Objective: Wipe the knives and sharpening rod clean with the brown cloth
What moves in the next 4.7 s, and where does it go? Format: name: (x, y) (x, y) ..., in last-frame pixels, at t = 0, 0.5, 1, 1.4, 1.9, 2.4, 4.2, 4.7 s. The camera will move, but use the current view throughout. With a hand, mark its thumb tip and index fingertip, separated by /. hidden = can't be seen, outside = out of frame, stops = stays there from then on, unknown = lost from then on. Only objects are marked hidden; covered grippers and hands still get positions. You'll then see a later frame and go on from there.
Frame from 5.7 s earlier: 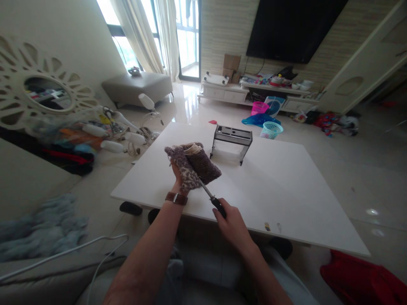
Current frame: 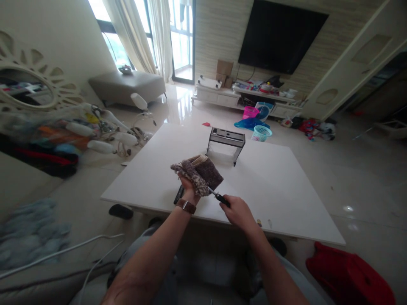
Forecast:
brown patterned cloth: (198, 175) (200, 175) (202, 176) (199, 175) (201, 174) (207, 172) stops
right hand: (221, 204)/(221, 206) (222, 200)/(220, 201) (219, 198)/(216, 196) (222, 200)/(220, 201) stops

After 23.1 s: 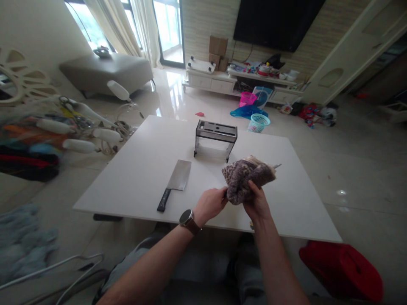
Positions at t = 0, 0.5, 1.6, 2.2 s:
brown patterned cloth: (246, 178) (277, 181) (283, 179) (245, 179)
black-handled sharpening rod: (227, 194) (242, 191) (241, 186) (231, 185)
left hand: (229, 197)/(227, 197) (229, 198)/(224, 196) (224, 192)/(219, 192) (227, 194)/(226, 199)
right hand: (248, 180)/(248, 174) (280, 177)/(272, 171) (277, 176)/(284, 173) (236, 183)/(242, 174)

